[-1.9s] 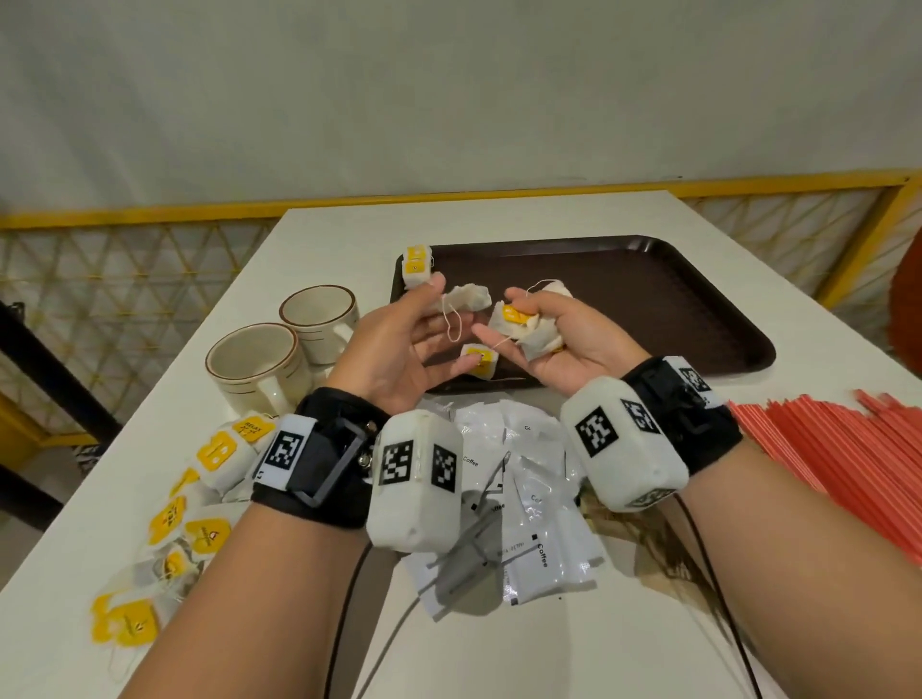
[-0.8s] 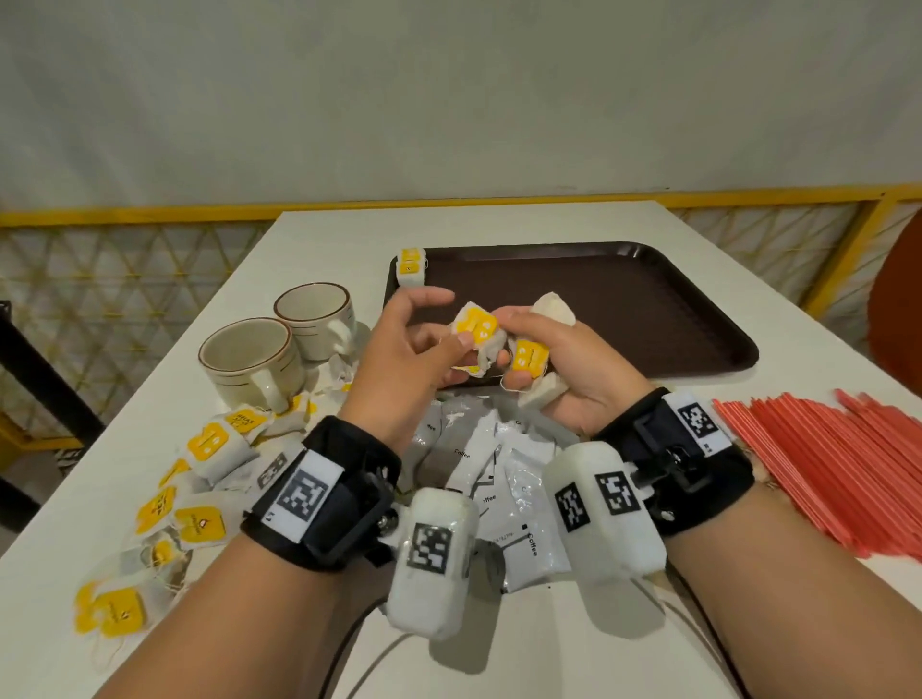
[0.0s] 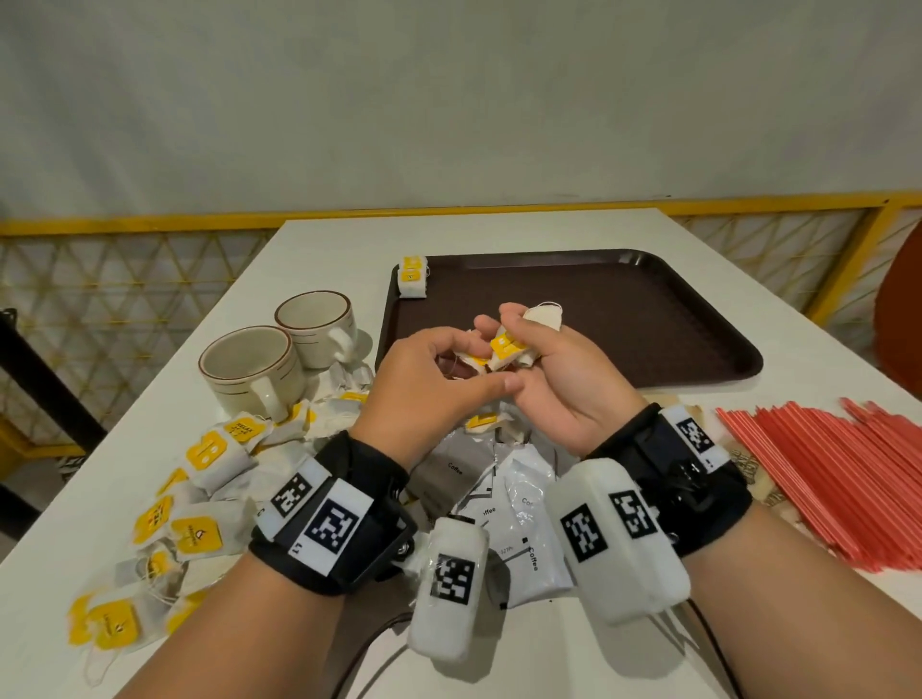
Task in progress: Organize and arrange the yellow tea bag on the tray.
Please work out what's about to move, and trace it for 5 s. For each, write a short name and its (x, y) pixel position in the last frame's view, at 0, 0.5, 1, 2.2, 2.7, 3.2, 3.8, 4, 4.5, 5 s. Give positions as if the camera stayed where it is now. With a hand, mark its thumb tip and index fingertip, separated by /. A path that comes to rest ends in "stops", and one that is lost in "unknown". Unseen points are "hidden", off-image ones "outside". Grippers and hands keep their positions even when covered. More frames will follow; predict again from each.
stack of yellow-tagged tea bags: (473, 360) (466, 343) (483, 357) (496, 362) (448, 345) (448, 349) (450, 351) (453, 348) (481, 362) (473, 374)
small bunch of yellow-tagged tea bags: (524, 336) (537, 351) (549, 330) (550, 327) (521, 387) (521, 379) (522, 381) (550, 337) (526, 339) (514, 345)
white tea bag with yellow tag: (490, 422) (490, 422) (490, 422) (490, 422) (490, 422) (496, 426) (499, 414) (491, 374) (482, 358) hidden
left hand: (518, 376)/(496, 353) (454, 326)/(464, 333) (469, 339)/(483, 338) (485, 336)/(492, 327) (445, 330)/(421, 301) (444, 334)/(430, 316) (445, 335)/(437, 318) (445, 333)/(444, 317) (482, 346)/(478, 330) (452, 350)/(479, 344)
right hand: (499, 317)/(493, 309) (512, 315)/(506, 324) (498, 340)/(508, 340) (492, 344)/(498, 337) (477, 413)/(481, 401) (483, 394)/(492, 404) (492, 409)/(494, 396) (498, 363)/(501, 353) (495, 311)/(484, 331) (497, 346)/(496, 321)

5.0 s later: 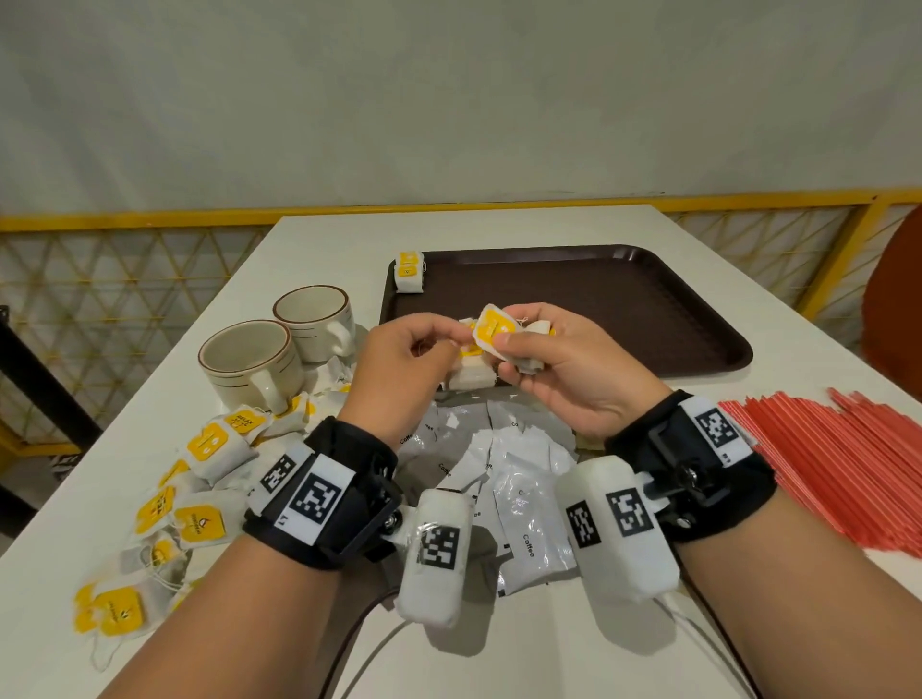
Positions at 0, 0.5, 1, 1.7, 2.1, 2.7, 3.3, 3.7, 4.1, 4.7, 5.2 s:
stack of yellow-tagged tea bags: (471, 365) (440, 329) (444, 332) (446, 335) (445, 336) (447, 338) (456, 340) (464, 341) (419, 321) (416, 274) (409, 251)
small bunch of yellow-tagged tea bags: (511, 336) (525, 342) (519, 323) (540, 345) (532, 352) (494, 342) (505, 330) (465, 332) hidden hidden hidden
yellow-tagged tea bag with loose string: (472, 361) (472, 361) (472, 361) (472, 361) (472, 361) (472, 361) (472, 361) (472, 361) (472, 361) (487, 327) (427, 274)
left hand: (450, 342)/(477, 335) (434, 313)/(436, 318) (436, 313)/(441, 318) (437, 315)/(442, 319) (439, 316)/(443, 320) (439, 322)/(446, 326) (438, 329)/(460, 317) (442, 321)/(435, 295) (410, 306)/(393, 279) (408, 259)/(402, 231) (400, 252)/(405, 241)
right hand: (495, 338)/(493, 313) (532, 325)/(494, 306) (516, 312)/(512, 304) (524, 306)/(516, 314) (510, 329)/(501, 319) (492, 335)/(487, 305) (505, 318)/(504, 306) (471, 343)/(459, 304) (477, 349)/(459, 328) (481, 318)/(484, 314) (436, 279)/(437, 271)

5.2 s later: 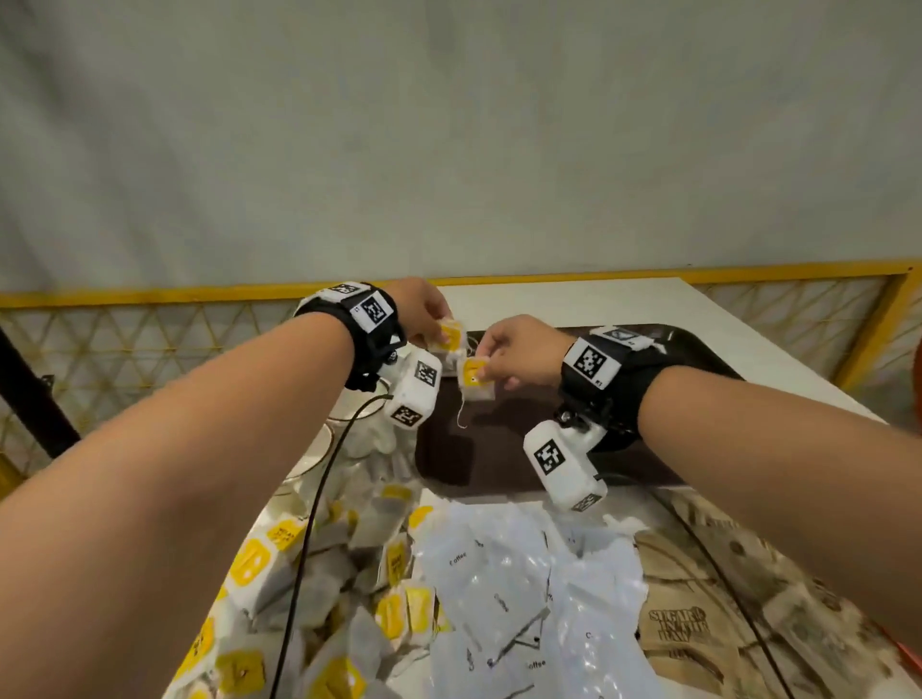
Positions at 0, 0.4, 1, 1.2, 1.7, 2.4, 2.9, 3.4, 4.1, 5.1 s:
stack of yellow-tagged tea bags: (451, 343) (446, 356) (450, 364) (450, 367) stops
yellow-tagged tea bag with loose string: (475, 378) (446, 391) (448, 395) (448, 398) stops
left hand: (442, 345)/(447, 333) (435, 367)/(444, 359) (433, 349)/(445, 345) (439, 347)/(452, 345) (441, 351)/(453, 346) (436, 368)/(444, 365) (439, 365)/(446, 367) (427, 358)/(428, 358) (439, 362)/(438, 363) (437, 365)/(432, 365)
right hand: (480, 374)/(481, 367) (455, 386)/(452, 380) (465, 374)/(468, 362) (463, 375)/(459, 361) (465, 372)/(462, 371) (468, 374)/(464, 371) (473, 387)/(458, 380) (465, 388)/(452, 380) (463, 378)/(461, 374) (455, 376)/(465, 380)

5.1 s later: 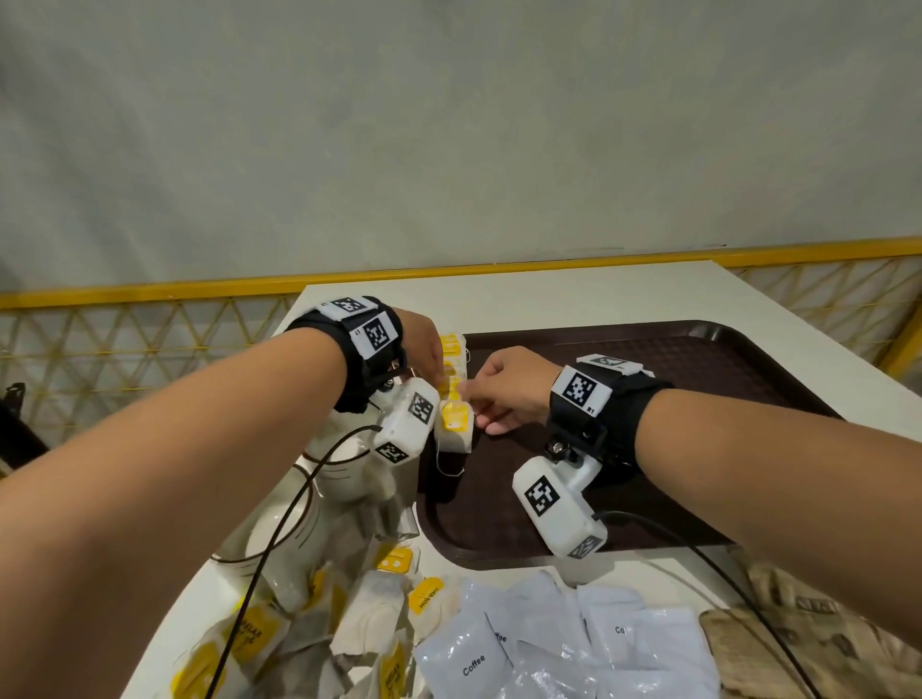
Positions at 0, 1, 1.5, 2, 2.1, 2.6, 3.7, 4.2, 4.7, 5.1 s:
left hand: (441, 380)/(436, 377) (422, 358)/(423, 359) (429, 368)/(421, 370) (425, 363)/(419, 362) (425, 363)/(424, 358) (431, 364)/(426, 361) (445, 352)/(435, 345) unknown
right hand: (462, 394)/(476, 401) (483, 383)/(474, 381) (474, 385)/(463, 376) (472, 388)/(460, 379) (476, 387)/(461, 376) (472, 381)/(463, 377) (471, 385)/(459, 377) (472, 391)/(459, 379) (475, 388)/(464, 380) (470, 376)/(460, 368)

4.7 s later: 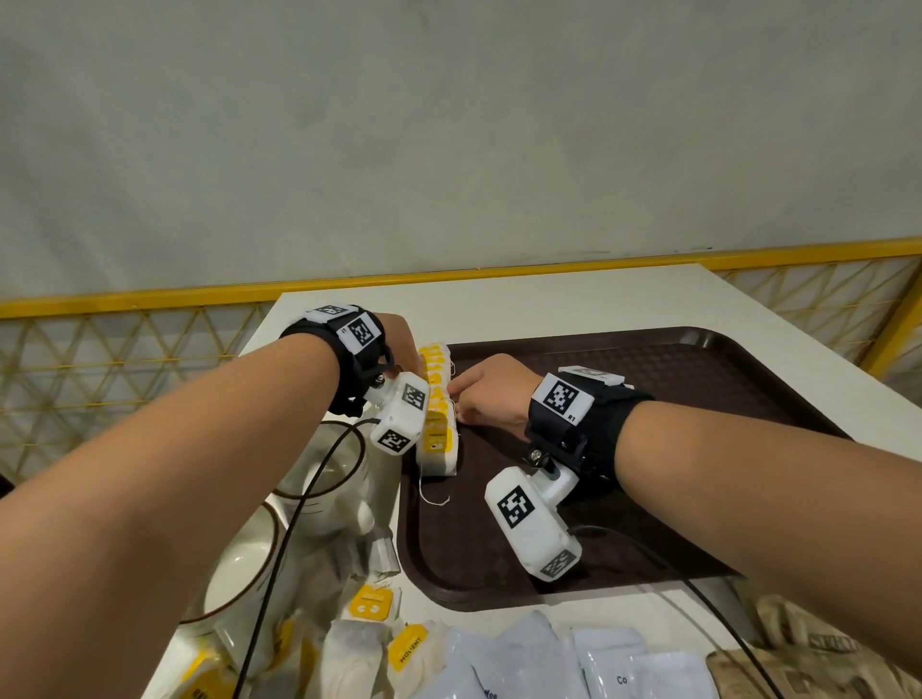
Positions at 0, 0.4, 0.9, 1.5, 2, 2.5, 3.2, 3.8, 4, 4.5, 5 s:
left hand: (419, 374)/(400, 372) (403, 377)/(396, 370) (421, 386)/(404, 382) (411, 379)/(401, 381) (424, 382)/(399, 385) (418, 377)/(419, 369) (427, 394)/(421, 393) (421, 399)/(405, 393) (424, 405)/(410, 397) (428, 400)/(422, 399) (421, 396)/(406, 392)
right hand: (460, 404)/(448, 395) (454, 390)/(444, 381) (460, 410)/(440, 405) (449, 410)/(449, 403) (449, 418)/(449, 396) (439, 425)/(455, 417) (445, 429)/(450, 404) (453, 463)/(454, 415) (448, 461)/(451, 409) (444, 445)/(452, 407) (446, 457)/(450, 435)

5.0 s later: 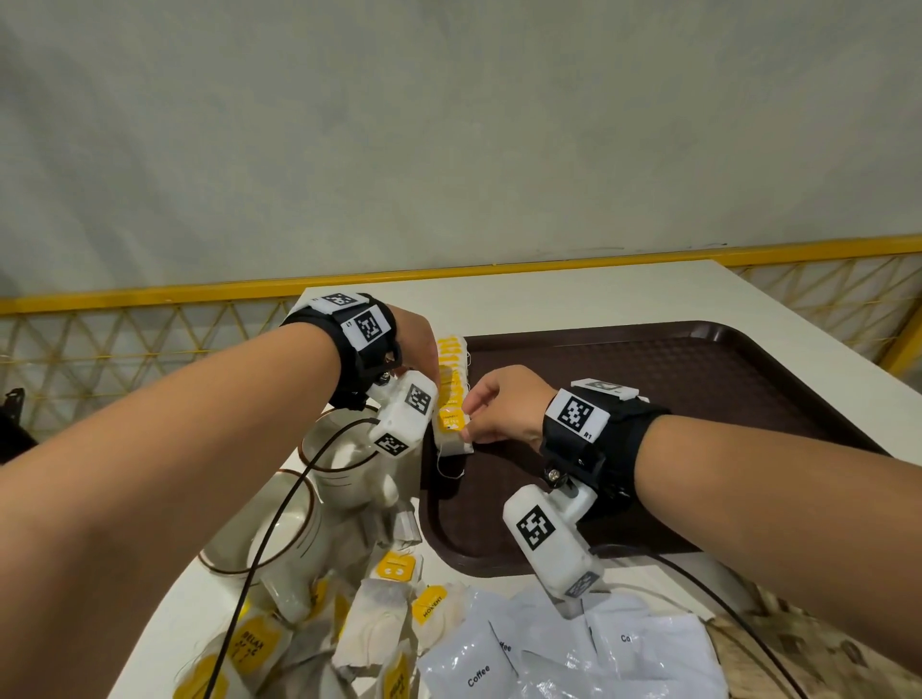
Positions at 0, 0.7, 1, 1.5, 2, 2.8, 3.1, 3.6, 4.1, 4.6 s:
crumpled tea bags with yellow tags: hidden hidden hidden hidden hidden outside outside (453, 517) (521, 511) (522, 539)
white tea bag with yellow tag: hidden hidden hidden hidden hidden (376, 597) (390, 540) (535, 514) (587, 535) (630, 604)
left hand: (440, 384)/(426, 381) (434, 369)/(416, 367) (434, 369)/(421, 366) (432, 316)/(431, 322) (328, 657)/(352, 618) outside outside (460, 511)/(469, 513) (515, 510)/(533, 506) (511, 531)/(531, 512)
right hand: (464, 440)/(467, 419) (469, 379)/(462, 377) (467, 380)/(459, 376) (466, 353)/(465, 348) outside/(339, 610) (376, 594)/(360, 591) (386, 533)/(378, 532) (479, 479)/(456, 466) (551, 462)/(518, 498) (573, 548)/(536, 530)

